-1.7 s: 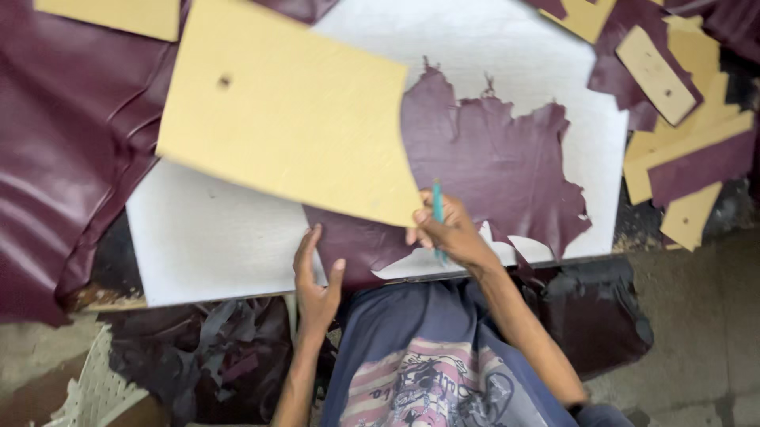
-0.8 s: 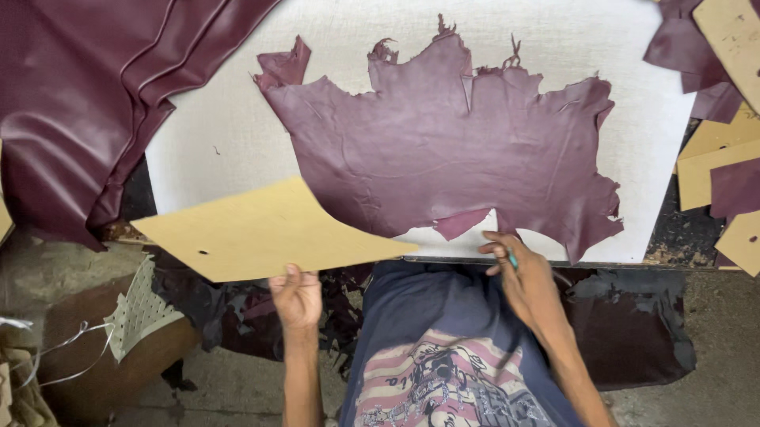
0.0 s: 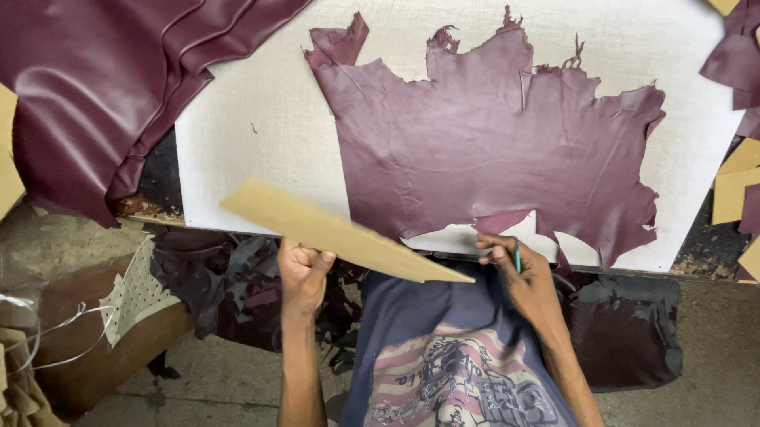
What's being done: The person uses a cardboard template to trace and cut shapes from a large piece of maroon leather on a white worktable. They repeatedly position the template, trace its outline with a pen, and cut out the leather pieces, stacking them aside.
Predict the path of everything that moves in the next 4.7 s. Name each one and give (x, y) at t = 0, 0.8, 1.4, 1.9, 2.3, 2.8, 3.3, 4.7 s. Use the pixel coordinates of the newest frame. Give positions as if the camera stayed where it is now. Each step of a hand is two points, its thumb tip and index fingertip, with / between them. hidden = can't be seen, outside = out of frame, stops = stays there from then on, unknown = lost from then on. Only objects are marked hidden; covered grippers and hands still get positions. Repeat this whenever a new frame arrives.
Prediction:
large yellow curved cardboard template: (332, 235) (467, 163) (481, 205) (606, 205) (660, 156) (488, 163) (453, 156) (459, 159)
teal pen-like craft knife: (518, 257) (529, 200) (583, 212) (685, 244) (693, 255) (538, 237) (526, 219) (600, 176)
left hand: (332, 251)/(314, 215) (374, 211)/(377, 186) (383, 237)/(396, 218) (378, 199)/(377, 179) (378, 204)/(369, 169) (370, 204)/(363, 168) (392, 233)/(361, 166) (399, 239)/(367, 169)
right hand: (492, 250)/(478, 238) (506, 181)/(503, 177) (519, 199)/(581, 177) (645, 217)/(648, 214) (702, 214)/(703, 226) (526, 204)/(532, 195) (510, 192)/(514, 202) (572, 173)/(587, 157)

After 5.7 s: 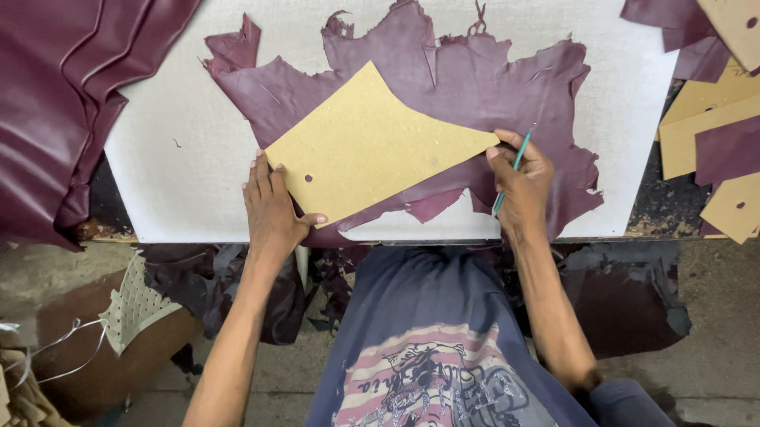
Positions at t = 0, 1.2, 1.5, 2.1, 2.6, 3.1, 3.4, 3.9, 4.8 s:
large yellow curved cardboard template: (362, 145) (359, 134) (359, 127) (367, 104) (370, 102) (369, 101) (372, 102) (362, 82) (335, 108)
teal pen-like craft knife: (513, 170) (492, 144) (486, 126) (493, 90) (494, 89) (499, 87) (534, 101) (282, 93) (382, 36)
left hand: (326, 220)/(279, 167) (322, 208)/(274, 155) (326, 207)/(275, 154) (338, 203)/(286, 135) (338, 201)/(285, 134) (342, 199)/(288, 128) (333, 191)/(288, 131) (342, 167)/(334, 119) (312, 154)/(326, 93)
right hand: (484, 154)/(496, 131) (468, 150)/(479, 125) (466, 131)/(477, 100) (476, 92)/(481, 62) (477, 90)/(486, 67) (480, 90)/(491, 69) (535, 59)/(532, 59) (286, 122)/(252, 105) (378, 39)/(379, 23)

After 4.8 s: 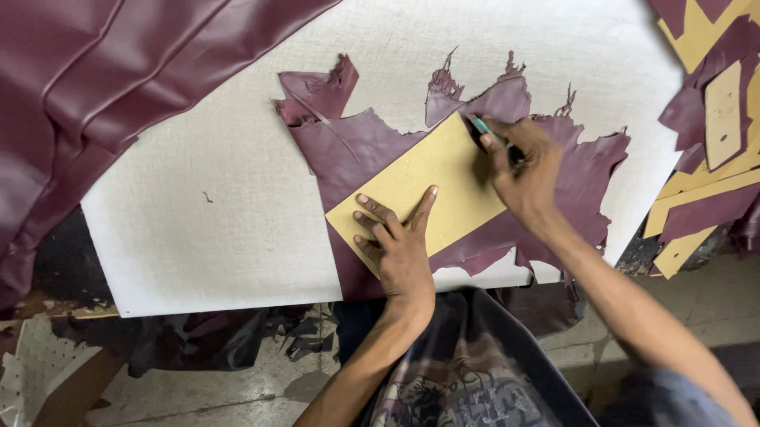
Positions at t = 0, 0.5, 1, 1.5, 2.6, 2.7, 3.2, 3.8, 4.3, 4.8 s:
large yellow curved cardboard template: (430, 192) (442, 194) (460, 191) (468, 192) (473, 195) (471, 193) (461, 182) (458, 180) (439, 188) (443, 188)
teal pen-like craft knife: (492, 135) (560, 161) (618, 184) (608, 197) (360, 236) (342, 228) (402, 248) (455, 267) (520, 212) (622, 147)
left hand: (389, 228)/(430, 180) (395, 231)/(444, 183) (446, 257)/(463, 186) (453, 262)/(463, 190) (404, 206)/(436, 168) (401, 203)/(434, 164) (390, 202)/(437, 155) (391, 214)/(432, 157) (380, 223)/(422, 165) (386, 241)/(426, 170)
right hand: (487, 137)/(490, 122) (506, 179)/(501, 148) (620, 196)/(608, 172) (607, 197)/(610, 179) (371, 259)/(367, 234) (359, 256)/(355, 230) (410, 315)/(402, 302) (424, 291)/(405, 271) (491, 245)/(467, 228) (604, 175)/(579, 155)

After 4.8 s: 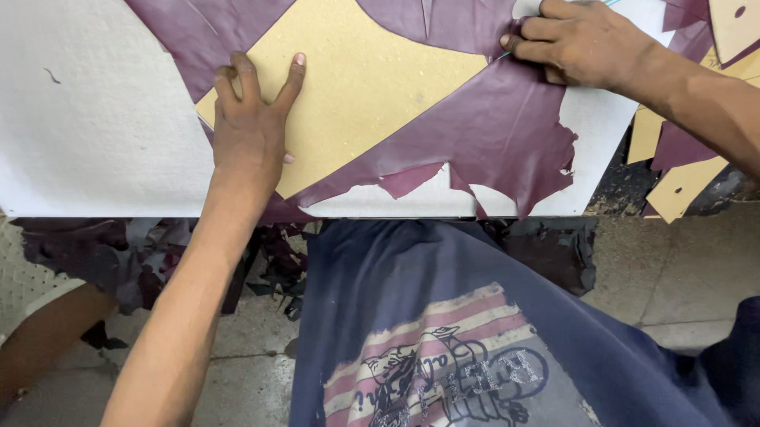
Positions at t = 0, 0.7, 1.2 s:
large yellow curved cardboard template: (335, 89) (366, 100) (345, 93)
left hand: (281, 158)/(301, 62) (294, 133)/(311, 48) (292, 105)/(301, 52)
right hand: (544, 69)/(508, 44) (269, 181)/(251, 165) (295, 212)/(279, 182)

